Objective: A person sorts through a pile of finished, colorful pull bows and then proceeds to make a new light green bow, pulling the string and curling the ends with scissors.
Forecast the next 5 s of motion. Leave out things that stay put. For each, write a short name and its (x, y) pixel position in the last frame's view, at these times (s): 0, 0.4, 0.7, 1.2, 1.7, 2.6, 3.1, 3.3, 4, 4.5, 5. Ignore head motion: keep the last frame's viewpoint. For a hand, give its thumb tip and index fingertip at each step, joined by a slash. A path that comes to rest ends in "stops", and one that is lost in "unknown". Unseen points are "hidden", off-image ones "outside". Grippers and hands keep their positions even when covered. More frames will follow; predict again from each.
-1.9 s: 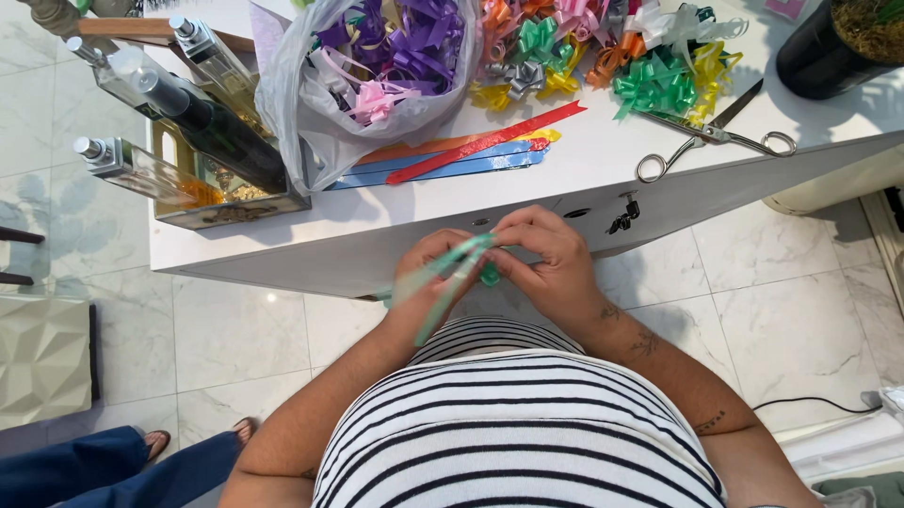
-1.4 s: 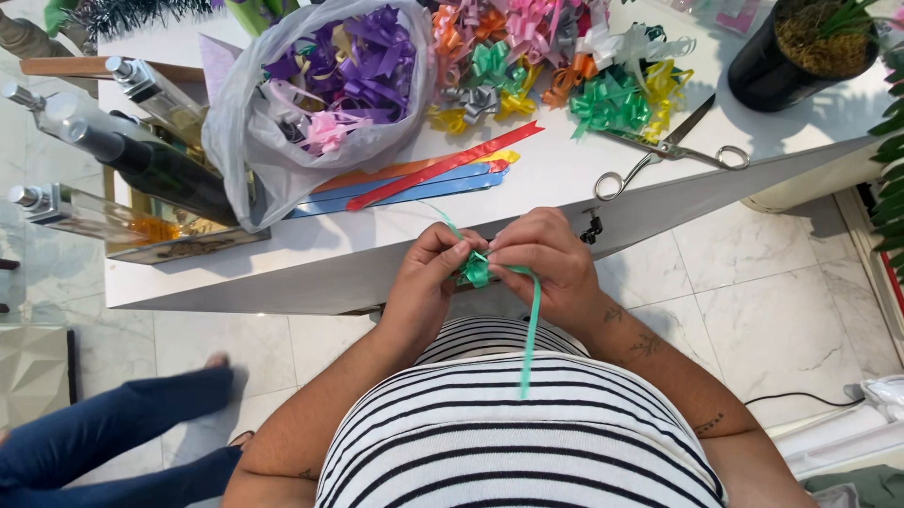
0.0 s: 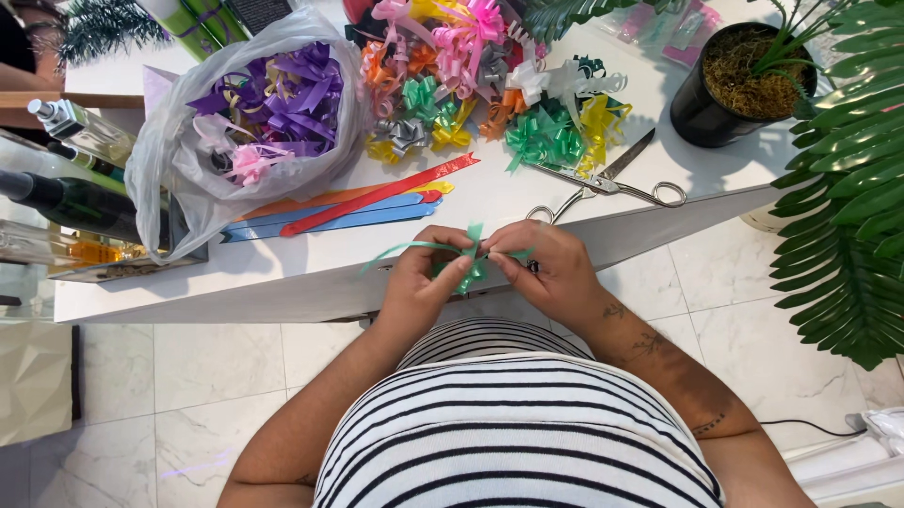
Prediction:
light green ribbon pull bow: (470, 264) (451, 268) (446, 275) (455, 272) (464, 276) (464, 291) (453, 295) (458, 297) (531, 339) (475, 282) (448, 288)
left hand: (466, 258)/(466, 249) (473, 265)/(469, 263) (464, 269)/(463, 265) (472, 274)/(467, 270) (482, 285)/(486, 265) (478, 299)/(476, 277) (467, 303)/(472, 285) (470, 305)/(474, 290) (483, 315)/(481, 312) (474, 280)/(471, 278) (465, 290)/(463, 287)
right hand: (491, 255)/(491, 252) (486, 258)/(486, 264) (486, 261)/(488, 273) (495, 259)/(492, 278) (521, 246)/(576, 217) (486, 294)/(481, 282) (479, 292)/(481, 291) (482, 290)/(487, 292) (495, 293)/(500, 309) (487, 268)/(486, 291) (493, 271)/(498, 287)

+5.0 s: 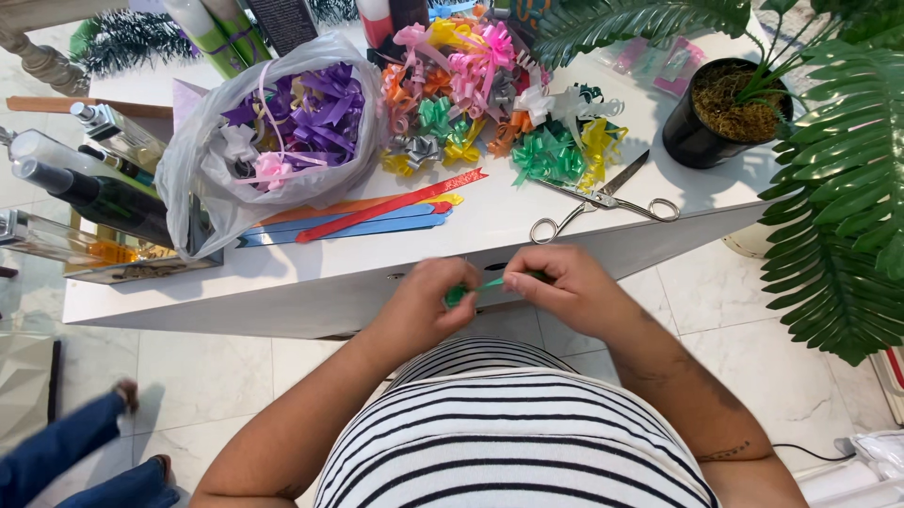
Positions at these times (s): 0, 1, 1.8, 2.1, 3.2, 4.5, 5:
light green ribbon pull bow: (459, 294) (477, 305) (480, 285) (496, 288) (475, 327) (397, 308) (412, 276)
left hand: (475, 296)/(473, 293) (484, 292)/(479, 294) (458, 269)/(456, 285) (482, 291)/(482, 272) (474, 301)/(488, 275) (399, 315)/(385, 300) (423, 286)/(406, 269)
right hand: (504, 276)/(508, 292) (477, 281)/(473, 278) (496, 297)/(495, 295) (511, 269)/(505, 267) (472, 293)/(471, 289) (510, 367)/(468, 358) (424, 310)/(415, 296)

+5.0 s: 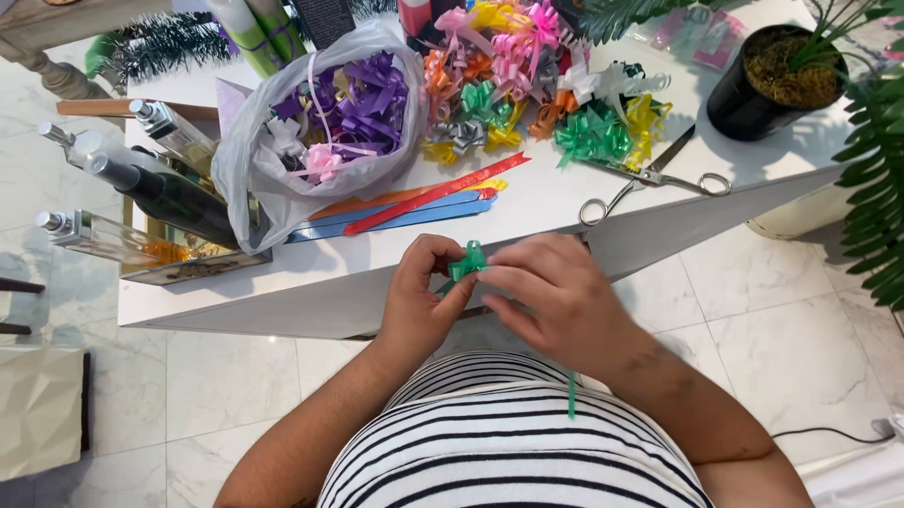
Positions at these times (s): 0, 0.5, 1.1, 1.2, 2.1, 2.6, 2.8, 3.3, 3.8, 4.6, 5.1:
light green ribbon pull bow: (469, 262) (525, 226) (569, 214) (572, 214) (580, 262) (538, 261) (519, 263) (496, 274) (433, 316) (403, 401) (403, 415)
silver metal scissors: (648, 176) (648, 176) (648, 176) (648, 176) (648, 176) (648, 179) (646, 200) (724, 224) (528, 315) (446, 399) (446, 417)
left hand: (476, 274)/(459, 257) (523, 247)/(507, 235) (550, 214)/(544, 222) (552, 215)/(543, 221) (576, 276)/(574, 264) (542, 265)/(538, 258) (527, 271)/(522, 266) (500, 277)/(496, 278) (438, 314)/(432, 310) (420, 410)/(412, 386) (417, 411)/(414, 409)
right hand: (487, 295)/(479, 281) (536, 238)/(541, 233) (575, 221)/(579, 230) (580, 226)/(585, 230) (597, 269)/(598, 268) (628, 207)/(629, 180) (634, 214)/(633, 189) (703, 228)/(687, 200) (523, 308)/(512, 316) (413, 400)/(436, 401) (426, 401)/(438, 413)

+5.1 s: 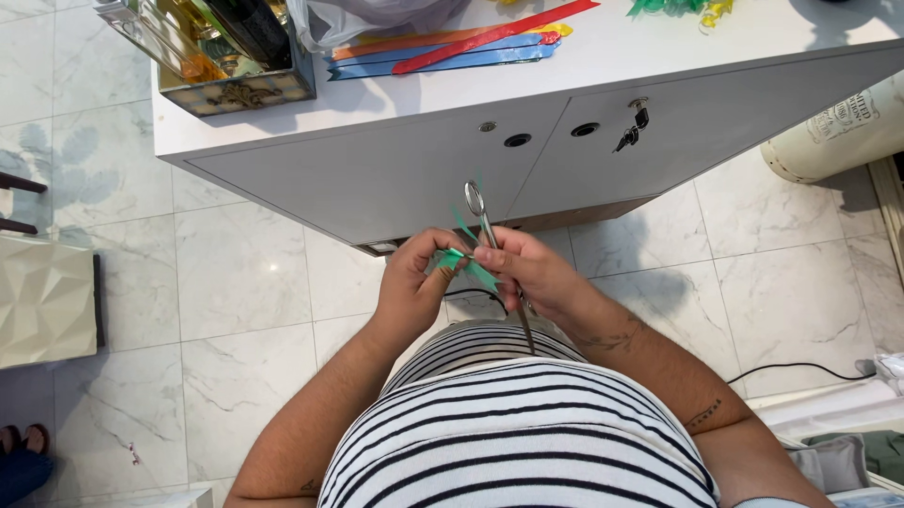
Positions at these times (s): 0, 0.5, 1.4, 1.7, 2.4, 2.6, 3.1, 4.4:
light green ribbon pull bow: (452, 261) (431, 242) (370, 225) (419, 233) (494, 192) (496, 195) (471, 205) (444, 212)
silver metal scissors: (499, 258) (510, 242) (694, 224) (626, 210) (594, 196) (581, 194) (534, 199) (519, 202)
left hand: (466, 256)/(463, 257) (434, 236)/(434, 239) (362, 223)/(365, 223) (407, 230)/(409, 223) (483, 194)/(480, 184) (484, 198)/(481, 188) (469, 208)/(461, 204) (440, 214)/(429, 213)
right hand: (477, 246)/(486, 263) (507, 228)/(508, 254) (738, 191)/(693, 223) (640, 194)/(617, 214) (560, 211)/(568, 221) (547, 203)/(556, 218) (503, 194)/(514, 210) (493, 189)/(505, 214)

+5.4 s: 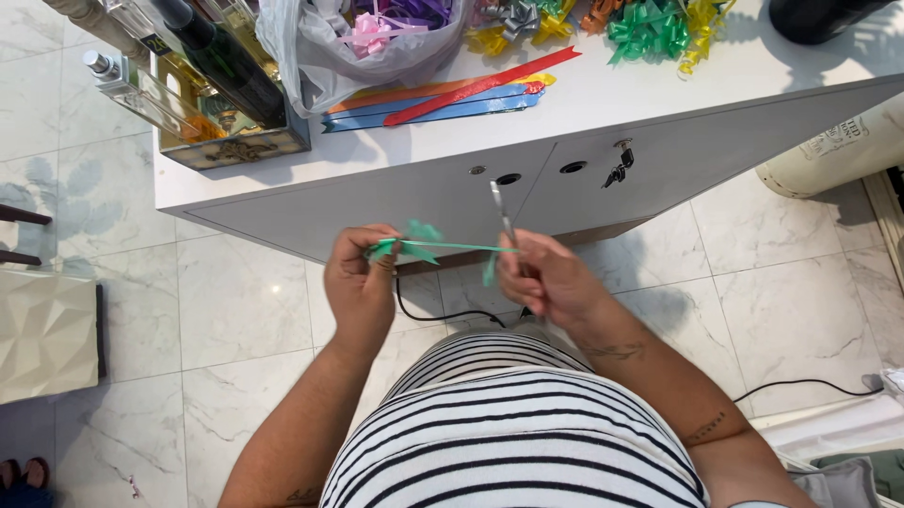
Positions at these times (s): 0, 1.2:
light green ribbon pull bow: (405, 246) (549, 40)
silver metal scissors: (513, 250) (656, 125)
left hand: (398, 241)/(388, 242) (529, 34)/(553, 54)
right hand: (519, 242)/(514, 269) (637, 141)/(607, 109)

